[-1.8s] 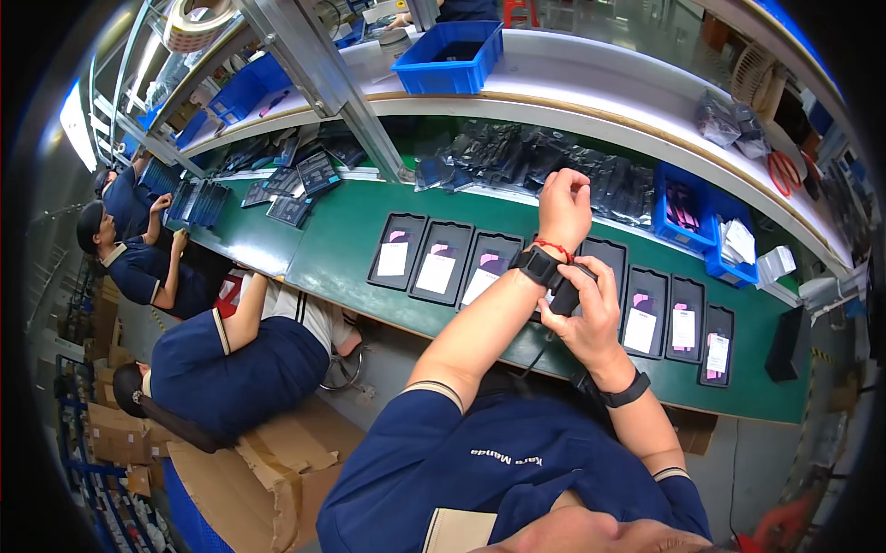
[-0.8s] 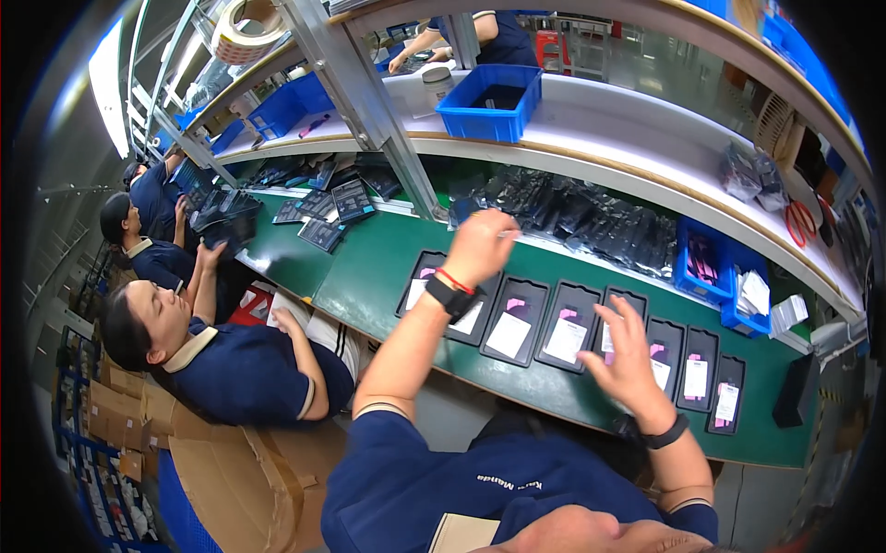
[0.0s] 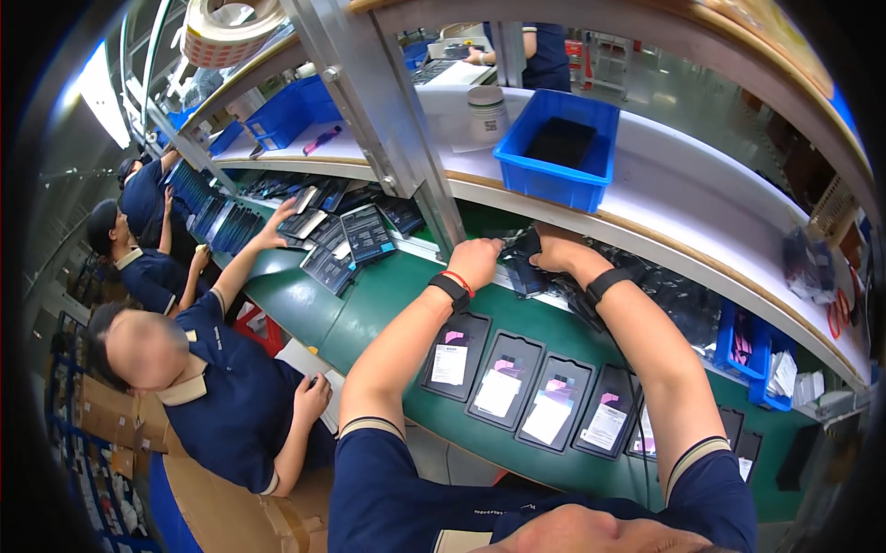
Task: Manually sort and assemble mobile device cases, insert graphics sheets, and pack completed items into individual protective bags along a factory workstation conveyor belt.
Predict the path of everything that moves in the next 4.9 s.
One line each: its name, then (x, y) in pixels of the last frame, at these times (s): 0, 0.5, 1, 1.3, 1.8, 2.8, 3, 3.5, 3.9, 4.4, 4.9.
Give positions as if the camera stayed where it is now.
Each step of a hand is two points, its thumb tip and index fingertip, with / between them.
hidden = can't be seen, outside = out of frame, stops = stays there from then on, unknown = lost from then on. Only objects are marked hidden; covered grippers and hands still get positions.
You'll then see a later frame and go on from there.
shiny anti-static bag: (519, 263) (468, 335) (445, 376) stops
shiny anti-static bag: hidden (529, 261) (509, 373) (512, 386) stops
shiny anti-static bag: hidden hidden hidden hidden hidden (554, 281) (536, 272) (521, 294) (562, 400) (486, 387) (486, 387)
shiny anti-static bag: hidden hidden hidden hidden hidden hidden hidden (573, 271) (613, 403) (536, 381) (536, 381)
left hand: (492, 258)/(497, 247) (456, 387)/(464, 351) (415, 296)/(434, 301) (464, 294)/(482, 300) (536, 309)/(544, 315) (543, 300)/(538, 262) (537, 296)/(531, 267) (498, 325)/(521, 296) (548, 456)/(556, 412) (522, 302)/(543, 275) (514, 239)/(530, 221)
right hand: (533, 264)/(540, 234) (537, 253)/(531, 241) (501, 422)/(507, 383) (472, 432)/(479, 390) (503, 439)/(509, 421) (539, 260)/(539, 231) (534, 257)/(527, 231) (596, 292)/(579, 271) (595, 460)/(607, 413) (590, 307)/(602, 298) (564, 253)/(577, 238)

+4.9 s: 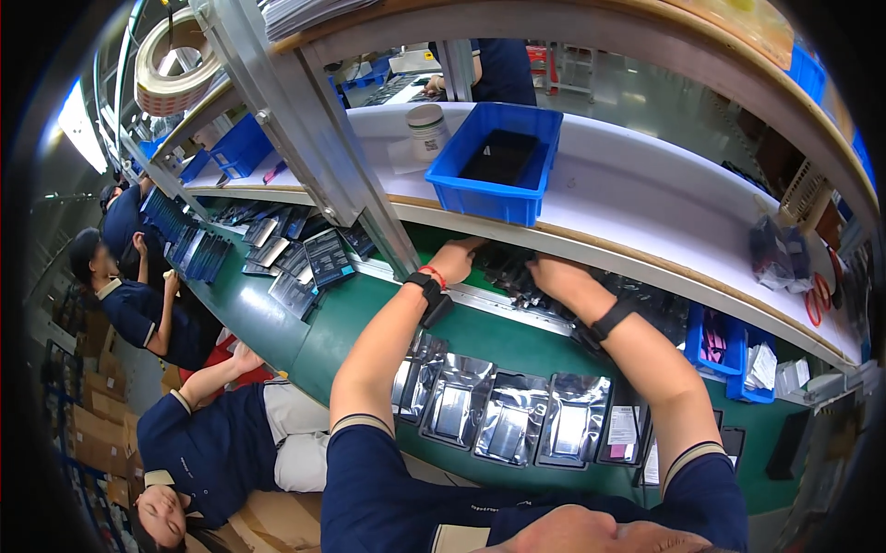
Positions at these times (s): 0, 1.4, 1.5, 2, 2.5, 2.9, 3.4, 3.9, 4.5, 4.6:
black tray with cards: (624, 430) (624, 430) (634, 426) (604, 427) stops
black tray with cards: (731, 447) (731, 447) (731, 447) (731, 447) (731, 447) (731, 447) (731, 447) (731, 447) (697, 445) (692, 440)
shiny anti-static bag: hidden (617, 414) (608, 407) (561, 397) stops
shiny anti-static bag: hidden (653, 440) (640, 436) (605, 432) stops
shiny anti-static bag: hidden hidden hidden hidden hidden (491, 276) (528, 366) (705, 449) (670, 447) (670, 447)
shiny anti-static bag: hidden hidden hidden hidden hidden (525, 275) (530, 269) (737, 454) (701, 441) (695, 438)
left hand: (474, 257)/(488, 238) (605, 460)/(615, 422) (596, 453)/(605, 417) (516, 326)/(522, 298) (499, 281)/(515, 263) (469, 294)/(473, 284) (491, 406)/(498, 381) (682, 465)/(704, 445) (639, 470)/(654, 434) (619, 448)/(622, 409)
right hand: (523, 268)/(536, 251) (625, 485)/(646, 446) (617, 479)/(637, 440) (601, 444)/(613, 411) (633, 417)/(636, 395) (529, 307)/(539, 285) (537, 293)/(534, 286) (737, 480)/(743, 463) (675, 483)/(698, 453) (671, 481)/(693, 451)

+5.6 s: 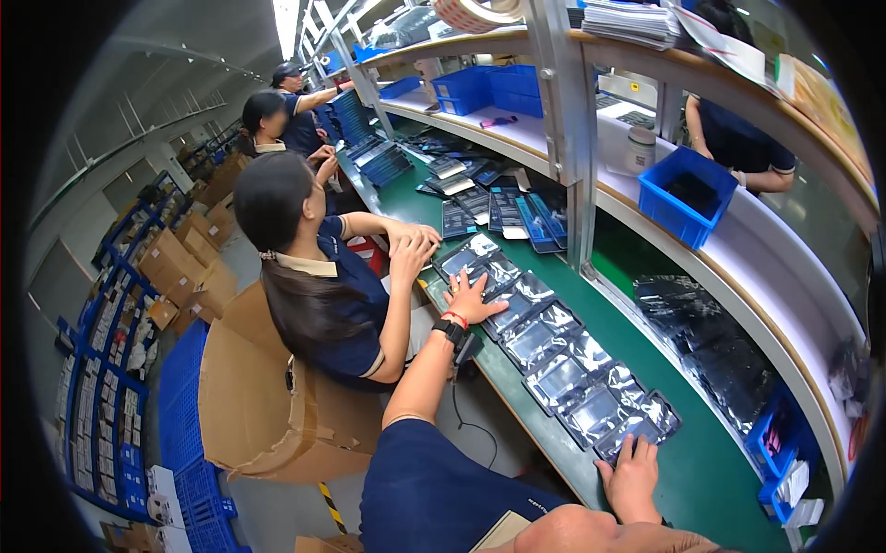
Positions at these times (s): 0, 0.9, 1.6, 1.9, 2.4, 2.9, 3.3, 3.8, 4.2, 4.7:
black tray with cards: (489, 281) (471, 258) stops
black tray with cards: (515, 304) (497, 279) stops
black tray with cards: (540, 336) (524, 307) stops
black tray with cards: (568, 371) (544, 339) stops
black tray with cards: (599, 405) (578, 372) stops
black tray with cards: (637, 429) (623, 408) stops
shiny anti-static bag: (490, 279) (473, 258) stops
shiny anti-static bag: (516, 303) (499, 278) stops
shiny anti-static bag: (540, 336) (520, 305) stops
shiny anti-static bag: (569, 369) (545, 337) stops
shiny anti-static bag: (601, 404) (574, 368) stops
shiny anti-static bag: (637, 429) (618, 406) stops
left hand: (506, 310)/(482, 277) (656, 334)/(652, 327) (677, 329)/(684, 346) (662, 314)/(686, 344) (700, 358)/(700, 370) (695, 365)/(693, 386) (664, 536)/(691, 502) (680, 514)/(677, 519) (687, 541)/(705, 518) (695, 531)/(694, 522)
right hand: (601, 470)/(633, 439) (577, 429)/(590, 409) (607, 436)/(620, 429) (623, 466)/(641, 440) (609, 473)/(624, 451) (725, 447)/(702, 440) (766, 458)/(757, 446) (761, 456)/(747, 455) (760, 436)/(751, 448) (752, 432)/(745, 445)

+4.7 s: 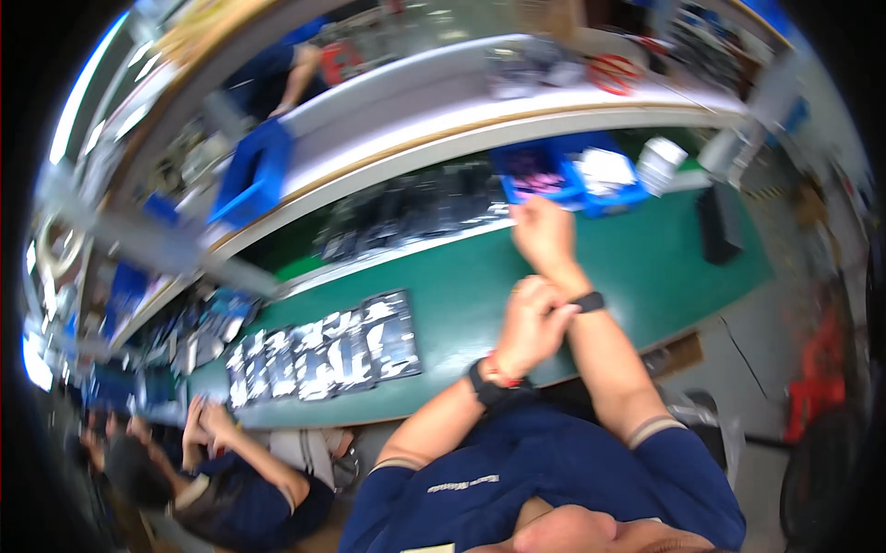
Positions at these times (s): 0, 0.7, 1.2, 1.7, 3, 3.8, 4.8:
stack of black trays: (720, 223) (720, 223) (710, 236) (703, 245) (553, 264) (558, 281) (586, 276)
left hand: (575, 311)/(561, 310) (614, 328)/(603, 313) (569, 306)/(555, 306) (632, 318)/(624, 309) (572, 303)/(549, 304) (562, 296)/(547, 313) (591, 287)/(579, 300)
right hand: (515, 207)/(526, 219) (572, 189)/(573, 208) unknown

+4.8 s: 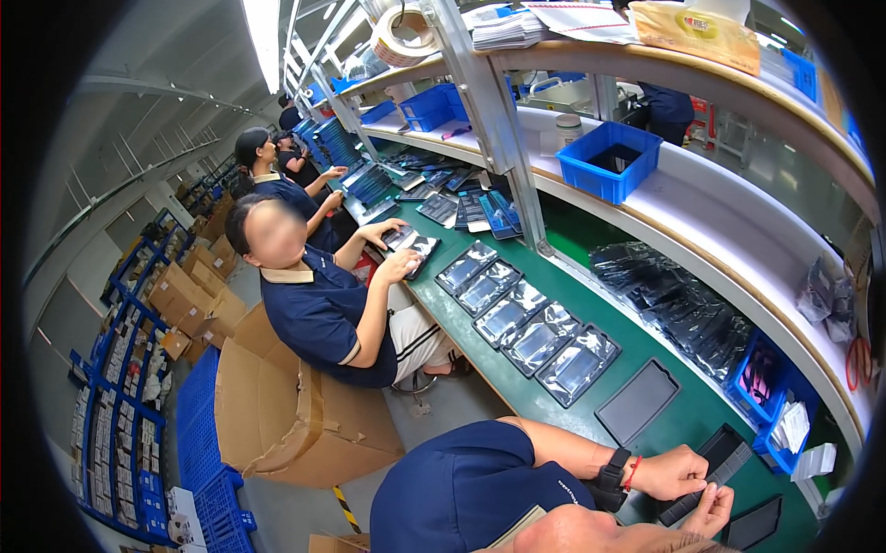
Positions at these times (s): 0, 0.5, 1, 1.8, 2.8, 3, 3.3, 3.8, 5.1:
stack of black trays: (706, 473) (729, 498) (694, 463) (723, 491) (745, 530) (746, 533) (752, 539) (755, 545) (762, 541)
empty black tray: hidden (663, 430) (640, 413) (640, 413) (640, 413) (640, 413) (640, 413) (640, 413) (599, 376)
empty black tray: hidden hidden hidden (677, 452) (677, 452) (677, 452) (677, 452) (677, 452) (627, 410)
empty black tray: hidden hidden hidden hidden (739, 485) (739, 485) (739, 485) (732, 472) (690, 456)
empty black tray: hidden hidden hidden hidden (731, 506) (727, 512) (728, 525) (734, 501) (724, 469)
left hand: (704, 483)/(689, 482) (669, 465)/(664, 450) (697, 483)/(679, 474) (718, 495)/(699, 490) (692, 542)/(705, 530) (676, 549)/(707, 537) (696, 546)/(718, 539) (679, 533)/(722, 504) (591, 412)/(591, 362)
right hand: (717, 486)/(712, 494) (742, 507)/(737, 513) (707, 477)/(701, 486) (733, 513)/(733, 511) (734, 541)/(733, 541) (732, 539)/(746, 534) (733, 544)/(750, 538) outside/(764, 551) (668, 498)/(708, 499)

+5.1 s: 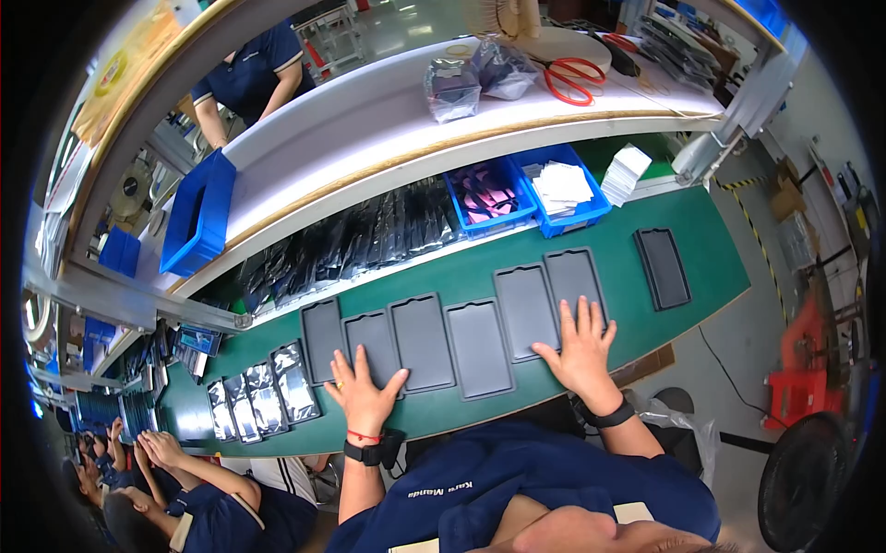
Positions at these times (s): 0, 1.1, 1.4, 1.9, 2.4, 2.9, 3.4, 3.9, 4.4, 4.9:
stack of black trays: (662, 268) (633, 273) (663, 283) (666, 283) (691, 290) (708, 298) (694, 266) (715, 265) (709, 264) (702, 293)
empty black tray: (372, 353) (346, 363) stops
empty black tray: (422, 343) (389, 350) stops
empty black tray: (479, 348) (479, 348) (479, 348) (479, 348) (479, 348) (479, 348) (479, 348) (479, 348) (479, 348) (411, 365)
empty black tray: (574, 290) (522, 293) stops
empty black tray: hidden hidden (615, 279) (588, 274) stops
empty black tray: hidden hidden hidden hidden hidden hidden (683, 259) (688, 283) (673, 265) (673, 265)
left hand: (404, 376)/(359, 350) (631, 285)/(623, 286) (629, 280)/(617, 284) (668, 282)/(660, 286) (690, 281)/(684, 292) (695, 306)/(688, 296) (679, 295)/(688, 271) (678, 317)/(680, 295) (618, 321)/(617, 288) (344, 371)/(329, 346)
right hand: (538, 346)/(570, 305) (627, 310)/(638, 305) (670, 297)/(668, 301) (677, 294)/(674, 299) (697, 299)/(694, 302) (727, 290)/(722, 292) (693, 264)/(697, 260) (720, 261)/(722, 274) (695, 259)/(705, 242) (419, 404)/(406, 391)

